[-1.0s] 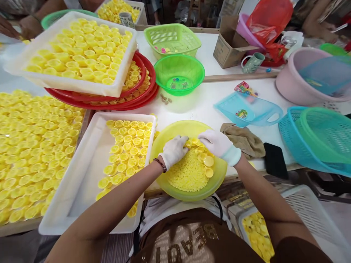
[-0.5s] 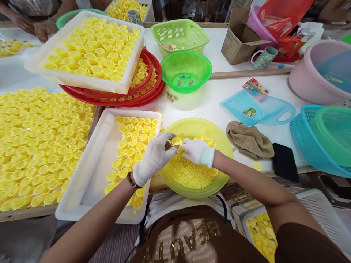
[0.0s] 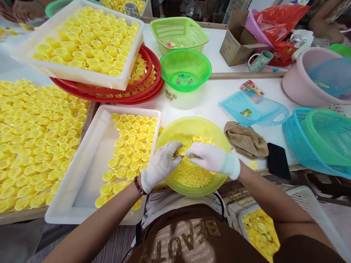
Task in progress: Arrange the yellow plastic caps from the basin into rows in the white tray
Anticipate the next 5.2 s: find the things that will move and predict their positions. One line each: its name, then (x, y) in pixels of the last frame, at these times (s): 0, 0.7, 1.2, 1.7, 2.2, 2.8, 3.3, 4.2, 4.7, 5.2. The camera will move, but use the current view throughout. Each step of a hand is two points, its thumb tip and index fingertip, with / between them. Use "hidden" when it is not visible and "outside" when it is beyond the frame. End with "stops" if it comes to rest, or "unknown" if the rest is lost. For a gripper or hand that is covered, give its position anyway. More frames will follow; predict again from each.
yellow plastic cap: (182, 151) (183, 152) (105, 136) (106, 128) (110, 128) stops
yellow plastic cap: hidden hidden (194, 141) (194, 141) (174, 150) (171, 155) (176, 156) (175, 154) (172, 156) (107, 138)
left hand: (178, 155)/(182, 148) (186, 157)/(183, 150) (110, 139)/(108, 139) (103, 133)/(104, 126) (177, 154)/(180, 149) (171, 160)/(174, 148) (177, 161)/(176, 153) (175, 159)/(174, 152) (174, 161)/(173, 153) (109, 141)/(107, 136)
right hand: (189, 159)/(187, 161) (192, 152)/(188, 155) (194, 162)/(189, 162) (200, 142)/(199, 146) (182, 154)/(178, 157) (186, 166)/(184, 169) (187, 150)/(184, 152) (184, 156)/(180, 156) (186, 156)/(182, 157) (198, 142)/(201, 145)

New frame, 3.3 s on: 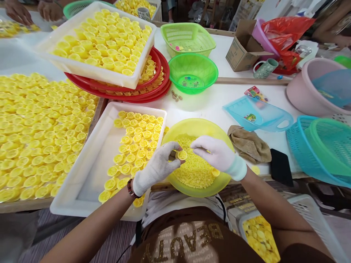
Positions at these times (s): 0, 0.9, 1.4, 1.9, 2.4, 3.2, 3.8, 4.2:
yellow plastic cap: (182, 155) (181, 153) (178, 154) (113, 133) (116, 133) (121, 132) stops
yellow plastic cap: hidden hidden hidden (200, 144) (191, 146) (170, 153) (180, 154) (183, 157)
left hand: (182, 160)/(181, 152) (181, 158)/(180, 151) (179, 159)/(178, 152) (116, 136)/(114, 132) (142, 137)/(142, 133) (172, 158)/(172, 146) (182, 159)/(181, 149) (185, 160)/(184, 153)
right hand: (193, 150)/(190, 151) (190, 155)/(186, 155) (192, 156)/(188, 156) (202, 144)/(205, 147) unknown

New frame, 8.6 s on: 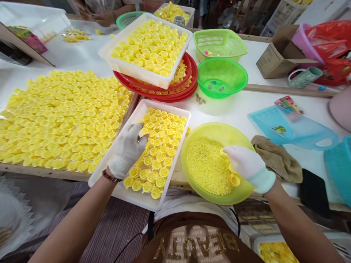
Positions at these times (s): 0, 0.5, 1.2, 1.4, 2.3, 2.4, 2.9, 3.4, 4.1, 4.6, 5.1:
yellow plastic cap: (224, 152) (203, 153) (203, 153) (194, 151) (202, 157) (205, 158) (200, 156) (134, 137) (136, 131) stops
yellow plastic cap: hidden hidden hidden hidden hidden hidden hidden (223, 153) (206, 153) (197, 158) (208, 162)
left hand: (148, 136)/(148, 127) (196, 162)/(199, 151) (205, 159)/(208, 150) (198, 156)/(197, 146) (202, 161)/(204, 153) (204, 162)/(204, 155) (199, 160)/(200, 151) (134, 141)/(134, 139) (174, 147)/(174, 140) (197, 164)/(196, 154) (206, 166)/(207, 158)
right hand: (230, 156)/(220, 154) (207, 152)/(202, 151) (207, 157)/(202, 148) (202, 158)/(202, 156) (217, 157)/(213, 158) (215, 158)/(210, 159) (217, 162)/(213, 163) (226, 156)/(224, 155) (214, 156)/(213, 159) (201, 169)/(203, 165) (208, 165)/(203, 162)

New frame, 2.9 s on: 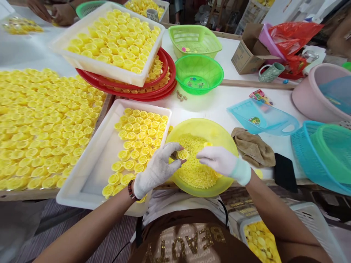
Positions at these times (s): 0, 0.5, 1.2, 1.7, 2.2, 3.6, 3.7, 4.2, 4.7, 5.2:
yellow plastic cap: (183, 154) (112, 142) (115, 136) stops
yellow plastic cap: hidden (206, 148) (185, 150) (179, 157) (189, 159) (109, 167) stops
yellow plastic cap: hidden hidden hidden (212, 145) (212, 145) (205, 144) (204, 145) (207, 146) (193, 147) (144, 177)
left hand: (183, 158)/(182, 149) (111, 146)/(112, 144) (155, 148)/(155, 141) (178, 162)/(178, 153) (189, 164)/(190, 155) (119, 147)/(119, 145) (117, 147)/(119, 145) (117, 147)/(119, 150) (121, 163)/(118, 159) (119, 176)/(121, 170)
right hand: (201, 158)/(197, 159) (211, 151)/(209, 151) (197, 152)/(197, 155) (187, 167)/(189, 163) (190, 162)/(185, 160) (207, 145)/(209, 149) (205, 146)/(208, 150) (209, 148)/(210, 147) (190, 151)/(187, 150) (143, 176)/(140, 172)

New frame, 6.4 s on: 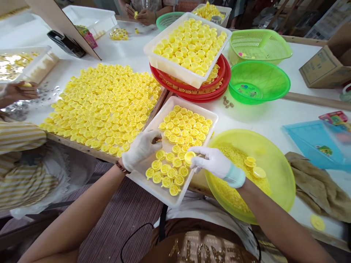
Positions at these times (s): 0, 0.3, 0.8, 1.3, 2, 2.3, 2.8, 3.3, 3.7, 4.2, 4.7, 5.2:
yellow plastic cap: (161, 155) (161, 155) (161, 155) (158, 153) (148, 160) (142, 165) stops
left hand: (161, 143)/(162, 143) (188, 157)/(189, 157) (159, 144)/(162, 145) (154, 148)/(154, 152) (153, 150)/(157, 149) (158, 146)/(161, 148) (183, 158)/(185, 159) (158, 140)/(161, 142) (161, 137)/(163, 140) (162, 142)/(163, 144) (187, 157)/(190, 160) (164, 143)/(165, 147)

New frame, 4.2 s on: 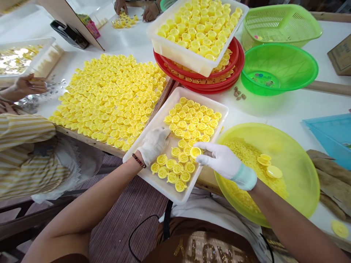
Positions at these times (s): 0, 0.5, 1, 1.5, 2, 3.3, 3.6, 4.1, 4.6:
left hand: (167, 136)/(168, 139) (194, 153)/(197, 157) (169, 137)/(170, 141) (170, 137)/(172, 139) (174, 140)/(177, 142) (175, 142)/(178, 144) (172, 142)/(173, 144) (175, 138)/(177, 140) (168, 139)/(170, 142)

